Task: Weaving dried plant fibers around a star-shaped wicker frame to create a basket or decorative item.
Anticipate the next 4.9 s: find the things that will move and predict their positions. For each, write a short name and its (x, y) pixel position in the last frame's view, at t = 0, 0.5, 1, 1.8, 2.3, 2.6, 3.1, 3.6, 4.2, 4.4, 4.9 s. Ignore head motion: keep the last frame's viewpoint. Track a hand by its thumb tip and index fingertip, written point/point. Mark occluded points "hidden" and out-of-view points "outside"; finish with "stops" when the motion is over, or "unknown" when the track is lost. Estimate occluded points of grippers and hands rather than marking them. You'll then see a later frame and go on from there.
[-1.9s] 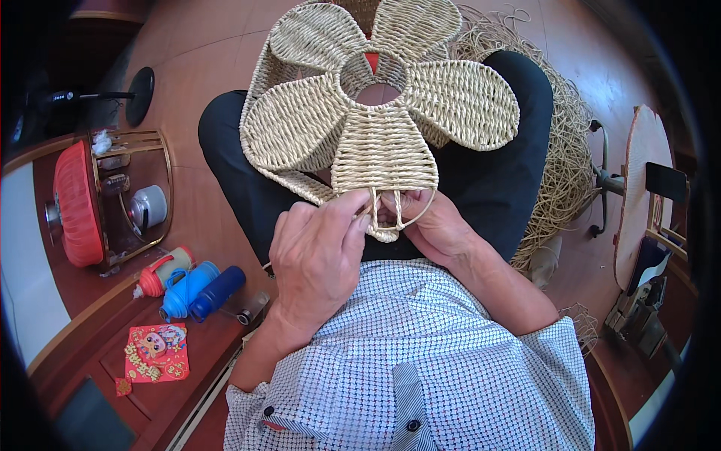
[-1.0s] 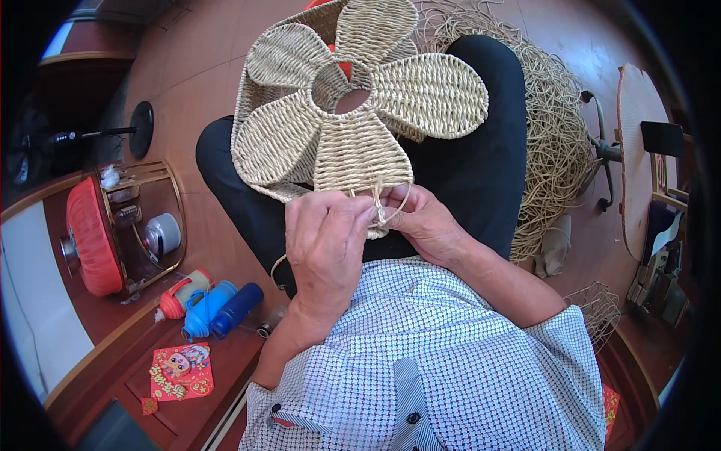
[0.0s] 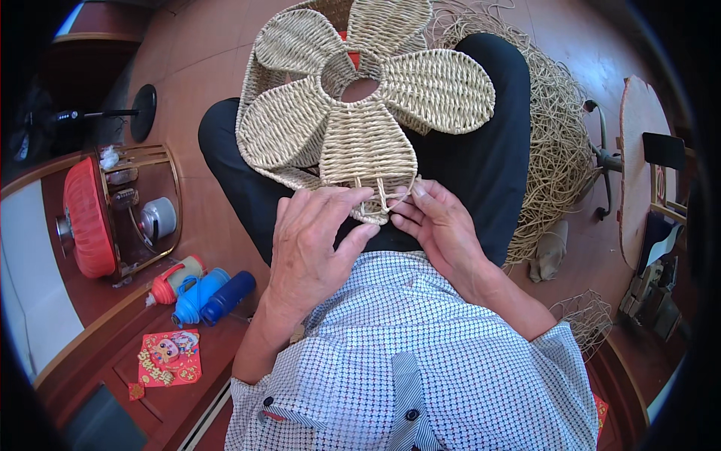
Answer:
twisted plant fiber strand: (390, 203) (403, 228) (385, 245) (347, 238) (377, 213) (382, 208) (392, 231) (379, 215) (382, 211) (381, 208) (392, 226)
left hand: (366, 231)/(364, 195) (372, 226)/(368, 206) (373, 231)/(364, 205) (359, 216)/(356, 205) (365, 207)/(356, 203) (369, 218)/(370, 211) (371, 230)/(372, 214) (368, 213)/(366, 207) (370, 220)/(373, 213) stops
right hand: (417, 184)/(406, 189) (432, 232)/(426, 233) (398, 288)/(397, 279) (406, 230)/(397, 216) (392, 217)/(380, 198) (388, 208)/(370, 192) (399, 237)/(394, 231) (410, 211)/(396, 206) (385, 200)/(374, 203) (386, 201)/(381, 211) (399, 224)/(397, 230)

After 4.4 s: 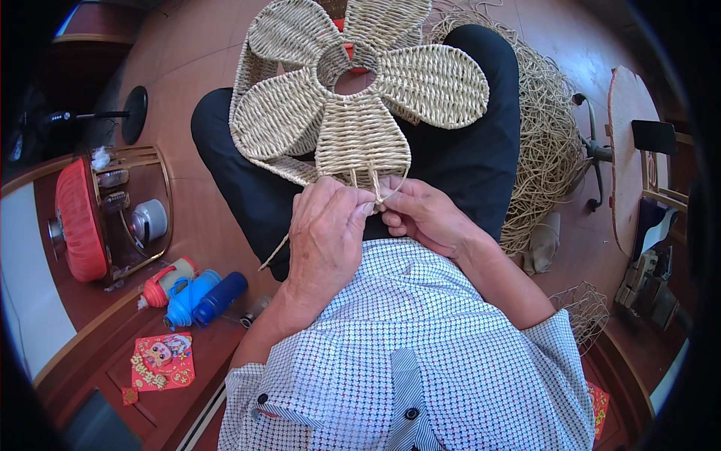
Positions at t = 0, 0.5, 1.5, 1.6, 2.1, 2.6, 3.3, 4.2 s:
twisted plant fiber strand: (376, 196) (387, 213) (377, 195) (378, 195) (380, 195) (388, 206) (384, 196) (376, 195)
right hand: (380, 190)/(376, 200) (395, 209)/(392, 217) (390, 195)/(377, 196) (389, 196)/(376, 196) (384, 202)/(381, 198) (393, 210)/(395, 206) (389, 195)/(405, 190) (386, 186)/(383, 189)

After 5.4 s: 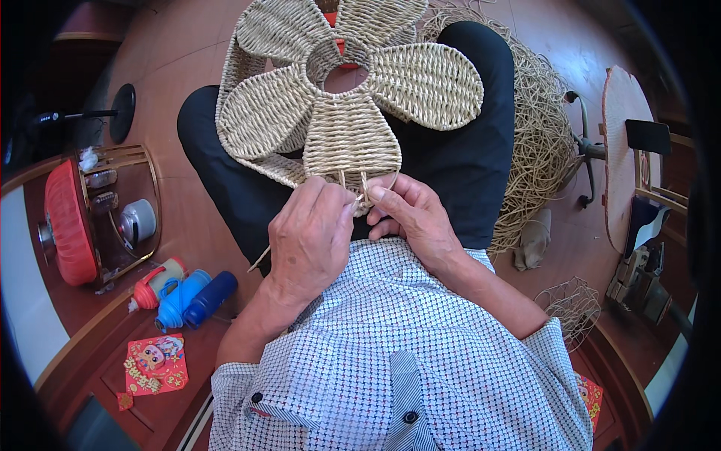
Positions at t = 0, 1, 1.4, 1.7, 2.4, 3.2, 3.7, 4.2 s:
twisted plant fiber strand: (360, 200) (361, 207) (361, 210) (357, 212) (349, 207) (324, 202) (346, 206) (345, 198)
left hand: (347, 206)/(348, 201) (346, 206)/(338, 212) (352, 219)/(340, 226) (347, 215)/(339, 222) (339, 213)/(330, 215) (313, 207)/(305, 199) (331, 204)/(336, 198) (340, 198)/(346, 181)
right hand: (374, 187)/(362, 191) (374, 207)/(377, 171) (374, 206)/(381, 164) (370, 209)/(376, 166) (356, 209)/(358, 180) (356, 206)/(359, 184) (355, 206)/(357, 186) (353, 209)/(352, 191)

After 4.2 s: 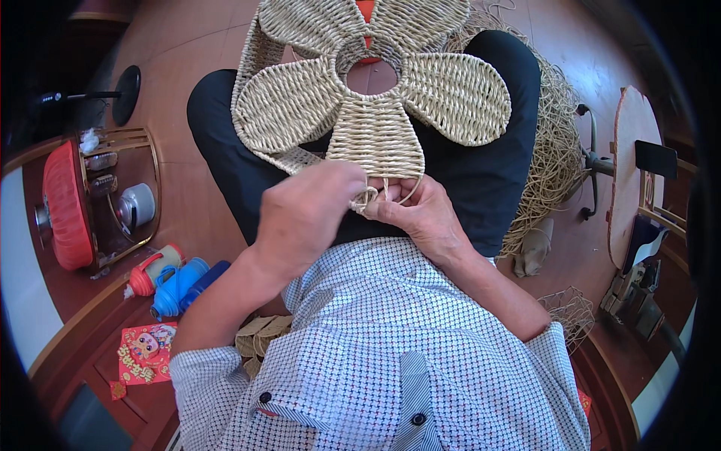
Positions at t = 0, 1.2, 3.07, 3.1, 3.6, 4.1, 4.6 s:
flower-shaped woven wicker basket: (365, 105) (363, 106) (346, 104) (362, 103) stops
twisted plant fiber strand: (363, 196) (362, 194) (330, 212) (331, 212) (332, 217) (238, 235) (318, 190)
left hand: (358, 195)/(365, 178) (346, 212)/(352, 195) (284, 220)/(303, 235) (282, 217)/(301, 234) (291, 209)/(299, 235) (361, 233)/(354, 238) (342, 213)/(341, 204)
right hand: (369, 207)/(368, 188) (364, 203)/(365, 198) (374, 232)/(397, 201) (368, 233)/(385, 202) (364, 221)/(373, 204) (347, 216)/(359, 197) (394, 186)/(407, 182)

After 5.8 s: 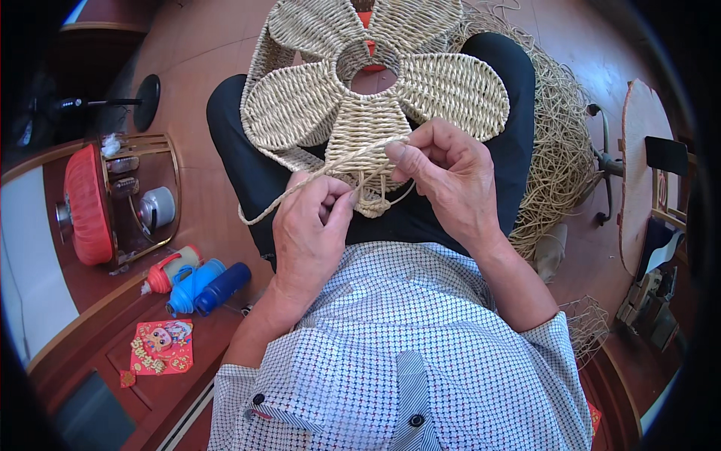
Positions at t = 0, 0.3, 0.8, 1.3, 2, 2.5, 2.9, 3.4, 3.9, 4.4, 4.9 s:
twisted plant fiber strand: (318, 174) (298, 208) (306, 177) (308, 174) (317, 173) (325, 170) (372, 184) (443, 164) (427, 168) (415, 187) (490, 203)
left hand: (348, 197)/(343, 193) (348, 193)/(343, 193) (353, 198)/(366, 204) (357, 196)/(360, 200) (361, 215)/(361, 195) (361, 221)/(358, 192) (381, 218)/(394, 200) (388, 214)/(396, 199) (392, 210)/(390, 202) (401, 213)/(410, 201) (402, 212)/(407, 205)
right hand: (394, 148)/(399, 155) (373, 168)/(379, 162) (379, 203)/(373, 176) (378, 190)/(376, 167) (387, 202)/(405, 196) (396, 212)/(420, 205) (438, 193)/(459, 182) (480, 189)/(496, 165) (414, 193)/(422, 169) (446, 205)/(462, 203) (565, 222)/(575, 226)

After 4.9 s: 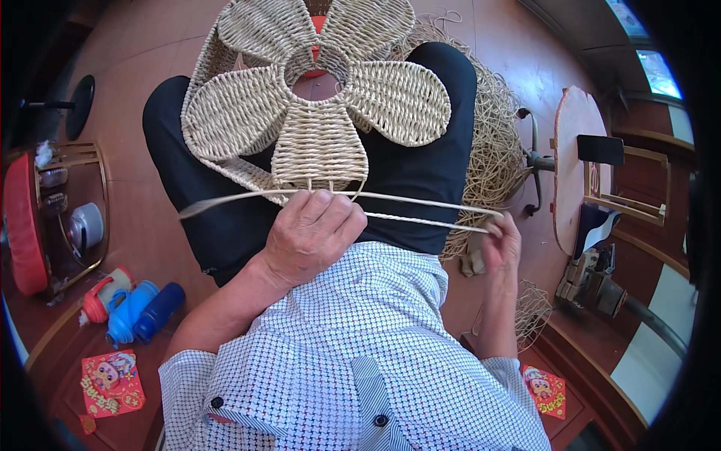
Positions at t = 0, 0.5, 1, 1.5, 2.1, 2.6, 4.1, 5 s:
twisted plant fiber strand: (422, 203) (455, 251) (410, 170) (405, 168) (440, 222) (400, 179) (391, 189) (390, 174)
left hand: (345, 216)/(351, 209) (342, 211)/(344, 208) (337, 204)/(336, 198) (342, 213)/(346, 202) (350, 204)/(345, 199) (334, 193)/(327, 187) (315, 204)/(310, 198) (324, 208)/(314, 193)
right hand: (498, 215)/(509, 217) (560, 262)/(560, 265) (404, 228)/(390, 204) (395, 205)/(371, 186) (537, 248)/(537, 247) (360, 211)/(356, 197) (336, 192)/(331, 186) (336, 210)/(357, 203)

